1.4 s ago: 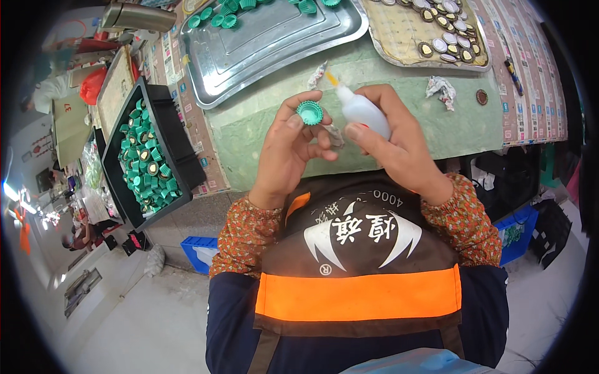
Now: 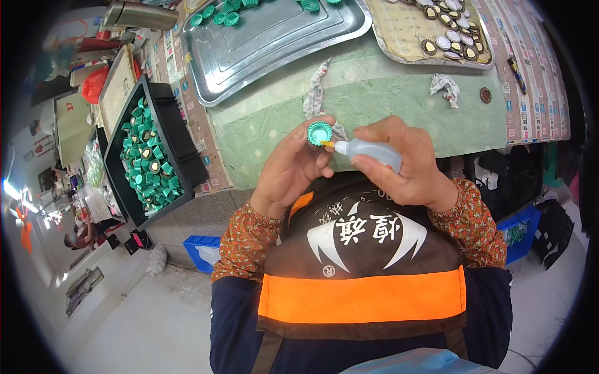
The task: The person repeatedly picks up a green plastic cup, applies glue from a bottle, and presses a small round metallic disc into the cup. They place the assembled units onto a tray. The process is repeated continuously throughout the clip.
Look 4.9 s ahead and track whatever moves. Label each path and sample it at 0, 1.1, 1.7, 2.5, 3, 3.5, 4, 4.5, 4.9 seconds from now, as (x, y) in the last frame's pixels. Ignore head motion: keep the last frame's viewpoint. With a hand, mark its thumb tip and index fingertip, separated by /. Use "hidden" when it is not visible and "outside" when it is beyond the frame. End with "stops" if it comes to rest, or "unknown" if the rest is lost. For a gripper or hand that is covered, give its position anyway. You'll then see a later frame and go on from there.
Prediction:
green plastic cup: (319, 134) (307, 144) (302, 146) (307, 145) (304, 144) (292, 133) (310, 133) (316, 127) (321, 132)
white glue bottle with yellow nozzle: (372, 154) (354, 159) (357, 161) (366, 141) (361, 126) (361, 112) stops
round brown disc with gold center: (430, 13) (430, 13) (430, 13) (430, 13) (430, 13) (430, 13) (422, 59) (407, 113) (396, 118)
left hand: (298, 128)/(329, 120) (296, 146)/(298, 140) (308, 159)/(291, 135) (294, 151)/(311, 125) (300, 156)/(304, 120) (277, 133)/(303, 119) (300, 141)/(316, 116) (299, 129)/(315, 110) (306, 135)/(323, 115)
right hand: (361, 161)/(363, 138) (345, 168)/(349, 142) (348, 169)/(351, 144) (358, 148)/(363, 125) (356, 131)/(361, 114) (432, 23)/(439, 15) (434, 59)/(438, 57) (418, 122)/(419, 103) (402, 132)/(403, 109)

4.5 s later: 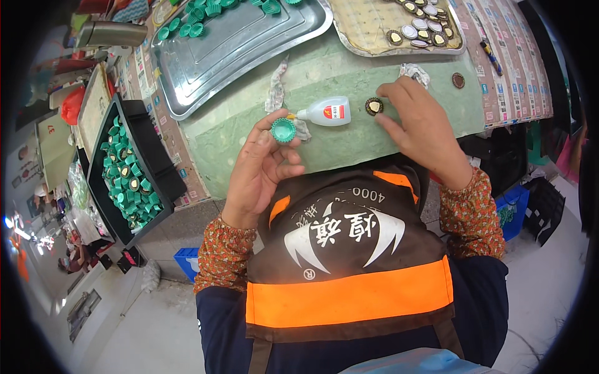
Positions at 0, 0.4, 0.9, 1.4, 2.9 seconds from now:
green plastic cup: (284, 130) (289, 135) (289, 140) (297, 149) (301, 155)
round brown disc with gold center: (374, 107) (361, 113) (309, 141) (300, 150) (306, 157)
left hand: (266, 134)/(283, 113) (273, 140)/(290, 118) (283, 149)/(288, 125) (288, 155)/(292, 135) (299, 162)/(306, 140)
right hand: (388, 114)/(387, 96) (371, 127)/(369, 103) (324, 152)/(319, 128) (315, 158)/(306, 136) (316, 169)/(313, 153)

